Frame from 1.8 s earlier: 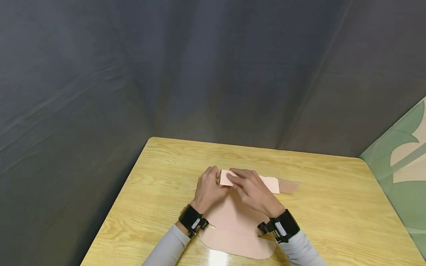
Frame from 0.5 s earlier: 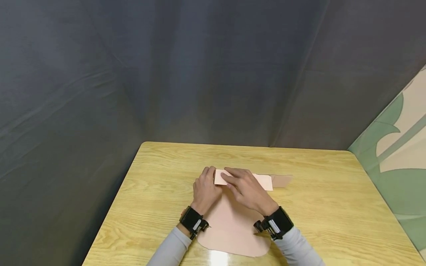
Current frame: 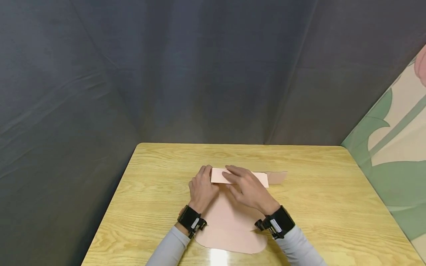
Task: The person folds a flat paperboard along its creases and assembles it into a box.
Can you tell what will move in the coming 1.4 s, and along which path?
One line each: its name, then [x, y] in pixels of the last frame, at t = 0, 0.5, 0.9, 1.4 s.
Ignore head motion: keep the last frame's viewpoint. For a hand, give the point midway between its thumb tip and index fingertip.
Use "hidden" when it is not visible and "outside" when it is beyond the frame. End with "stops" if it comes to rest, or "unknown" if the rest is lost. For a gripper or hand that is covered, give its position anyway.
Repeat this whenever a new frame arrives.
right hand: [230, 180] [249, 181] [256, 181] [255, 184]

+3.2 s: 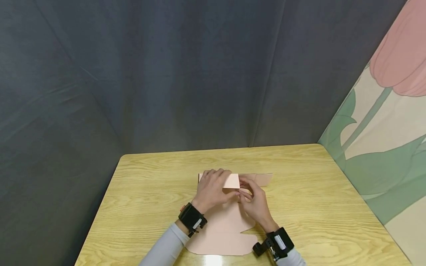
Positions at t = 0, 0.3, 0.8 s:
right hand: [243, 187] [248, 188] [254, 190]

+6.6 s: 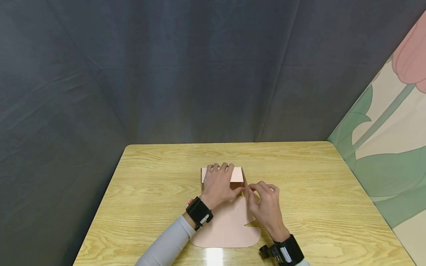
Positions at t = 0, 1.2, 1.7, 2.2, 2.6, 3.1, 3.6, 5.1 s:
left hand: [242, 178] [223, 171] [211, 171] stops
right hand: [253, 190] [251, 189] [249, 187] [251, 186] [250, 190] [248, 183] [245, 180] [244, 178]

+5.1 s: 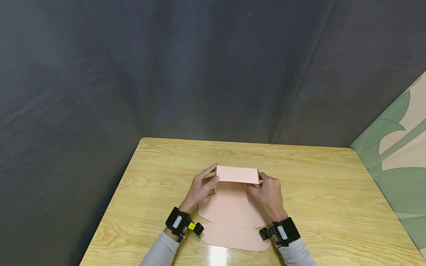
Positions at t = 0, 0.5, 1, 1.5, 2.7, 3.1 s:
right hand: [257, 181] [261, 182] [261, 181] [260, 180] [262, 176] [272, 179]

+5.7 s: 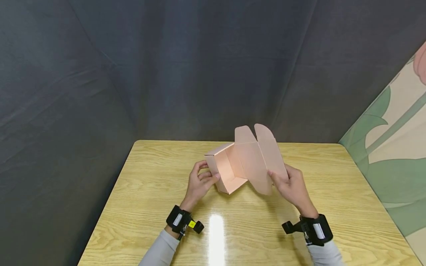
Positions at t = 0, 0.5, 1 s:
pink paperboard box: [241, 163] [244, 170] [241, 177]
left hand: [219, 169] [218, 169] [222, 179]
right hand: [275, 170] [275, 162] [269, 163]

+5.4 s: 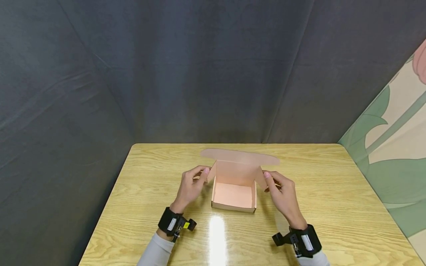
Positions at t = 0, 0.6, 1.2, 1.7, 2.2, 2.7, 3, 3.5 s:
left hand: [215, 170] [217, 169] [218, 170] [219, 171] [219, 173] [220, 175] [220, 176] [219, 182]
right hand: [268, 173] [266, 176] [264, 177] [262, 178] [261, 178] [260, 179] [260, 181] [260, 186]

